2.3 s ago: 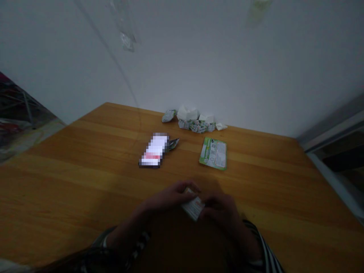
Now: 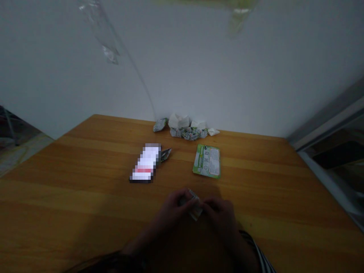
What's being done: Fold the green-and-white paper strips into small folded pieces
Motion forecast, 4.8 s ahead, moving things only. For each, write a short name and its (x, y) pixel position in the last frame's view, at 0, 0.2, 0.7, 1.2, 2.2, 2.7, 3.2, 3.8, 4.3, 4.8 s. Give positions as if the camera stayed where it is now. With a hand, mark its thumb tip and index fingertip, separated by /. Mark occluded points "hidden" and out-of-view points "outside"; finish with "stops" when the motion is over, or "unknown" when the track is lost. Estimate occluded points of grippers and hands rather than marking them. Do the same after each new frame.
small folded green-and-white printed paper: (195, 206) (192, 205) (194, 204) (196, 207) (206, 197) (194, 212) (202, 199) (202, 196) (205, 199) (196, 221)
left hand: (198, 201)/(192, 206) (194, 198)/(189, 202) (194, 196)/(190, 201) (196, 198)/(191, 202) (193, 198)/(194, 186) (193, 203)/(194, 193) (193, 207)/(195, 203) (196, 196)/(191, 198) (196, 198)/(191, 192) (195, 207)/(189, 193)
right hand: (201, 203)/(200, 208) (199, 203)/(197, 196) (200, 202)/(201, 212) (202, 201)/(203, 215) (207, 204)/(209, 213) (202, 215)/(195, 203) (205, 207)/(203, 202) (202, 201)/(204, 207) (201, 199)/(205, 184) (195, 236)/(192, 202)

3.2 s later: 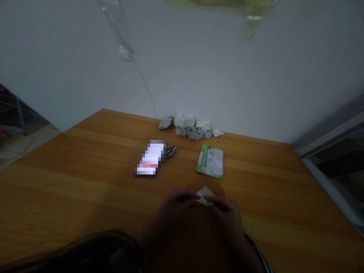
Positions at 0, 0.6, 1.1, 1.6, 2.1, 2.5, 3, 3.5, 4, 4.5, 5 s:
small folded green-and-white printed paper: (205, 196) (206, 193) (208, 196) (199, 216) (205, 202) (205, 201) (206, 198) (207, 197) (205, 196) (200, 195) (203, 202)
left hand: (197, 203)/(198, 200) (200, 192)/(194, 194) (200, 194)/(194, 189) (198, 202)/(192, 189) (200, 206)/(206, 200) (197, 203)/(203, 201) (199, 203)/(202, 205) (198, 203)/(200, 203) (202, 196)/(192, 196) (198, 199)/(198, 201) (202, 198)/(202, 201)
right hand: (207, 204)/(206, 199) (205, 198)/(206, 204) (205, 196)/(208, 182) (198, 230)/(195, 198) (211, 206)/(204, 199) (212, 204)/(207, 198) (214, 203)/(210, 203) (212, 205)/(210, 204) (209, 195)/(213, 192) (205, 200)/(203, 200) (208, 200)/(209, 198)

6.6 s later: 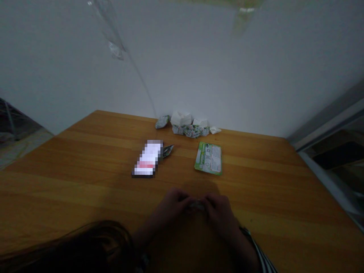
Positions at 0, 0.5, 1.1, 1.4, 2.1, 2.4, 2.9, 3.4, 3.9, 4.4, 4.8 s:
small folded green-and-white printed paper: (197, 206) (200, 191) (202, 191) (205, 190) (204, 190) (199, 188) (202, 193) (201, 194) (201, 193) (199, 190) (197, 191)
left hand: (195, 198)/(195, 210) (197, 192)/(200, 189) (192, 192)/(198, 180) (199, 197)/(207, 194) (202, 203)/(208, 193) (195, 200)/(203, 192) (199, 200)/(208, 199) (198, 200)/(204, 195) (193, 192)/(197, 190) (198, 200)/(199, 184) (195, 191)/(199, 189)
right hand: (202, 199)/(201, 210) (204, 191)/(200, 185) (204, 189)/(202, 192) (205, 189)/(206, 194) (203, 194)/(202, 179) (201, 198)/(197, 182) (202, 195)/(199, 181) (203, 198)/(201, 178) (203, 198)/(200, 187) (205, 198)/(203, 184) (203, 195)/(200, 191)

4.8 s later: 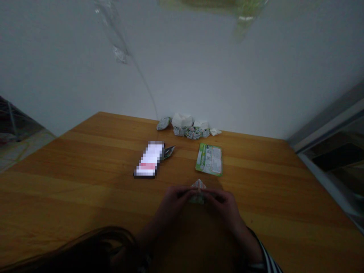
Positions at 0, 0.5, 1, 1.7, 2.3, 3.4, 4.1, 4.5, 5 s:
small folded green-and-white printed paper: (198, 192) (198, 195) (199, 199) (197, 192) (198, 188) (198, 193) (199, 200) stops
left hand: (196, 191)/(200, 190) (198, 190)/(195, 181) (200, 196)/(198, 181) (193, 192)/(195, 188) (195, 196)/(195, 183) (192, 198)/(199, 186) (196, 201)/(202, 201) (194, 190)/(197, 207) (196, 197)/(196, 207)
right hand: (205, 196)/(201, 192) (206, 193)/(203, 187) (203, 199)/(200, 192) (206, 194)/(205, 190) (207, 195)/(204, 188) (206, 195)/(204, 193) (202, 199)/(205, 197) (207, 202)/(205, 201) (202, 207)/(201, 196)

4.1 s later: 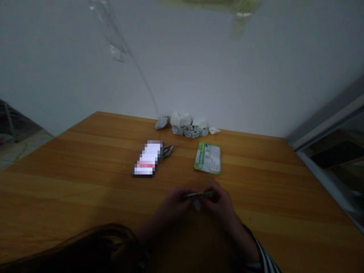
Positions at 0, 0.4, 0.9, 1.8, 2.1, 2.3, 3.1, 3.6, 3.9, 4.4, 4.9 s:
small folded green-and-white printed paper: (197, 199) (198, 201) (198, 198) (200, 205) (203, 207) (201, 206) (205, 205) (202, 198) (201, 203) (201, 203) (200, 190)
left hand: (195, 199)/(200, 199) (192, 189)/(196, 205) (194, 196)/(195, 205) (201, 199)/(196, 214) (200, 201)/(203, 207) (199, 199)/(204, 201) (201, 205)/(200, 208) (201, 199)/(199, 203) (202, 201)/(204, 213) (202, 201)/(205, 212) (192, 199)/(199, 191)
right hand: (201, 197)/(203, 196) (205, 200)/(203, 200) (201, 206)/(199, 194) (202, 196)/(201, 199) (200, 196)/(203, 199) (200, 195)/(201, 194) (200, 200)/(200, 180) (204, 193)/(206, 175) (205, 195)/(207, 174) (206, 194)/(207, 175) (198, 200)/(199, 184)

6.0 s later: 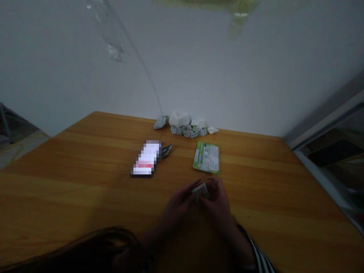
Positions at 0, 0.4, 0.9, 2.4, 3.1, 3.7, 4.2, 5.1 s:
small folded green-and-white printed paper: (200, 191) (197, 197) (193, 204) (201, 196) (198, 198) (198, 188) stops
left hand: (198, 194)/(201, 180) (195, 194)/(201, 192) (192, 191)/(194, 200) (196, 203)/(202, 180) (197, 204)/(198, 180) (188, 183)/(191, 178) (197, 194)/(197, 183) (193, 193)/(195, 191)
right hand: (199, 195)/(206, 183) (201, 194)/(200, 193) (196, 197)/(199, 193) (200, 195)/(202, 190) (201, 190)/(197, 193) (205, 191)/(199, 185) (202, 196)/(198, 181) (207, 195)/(205, 193)

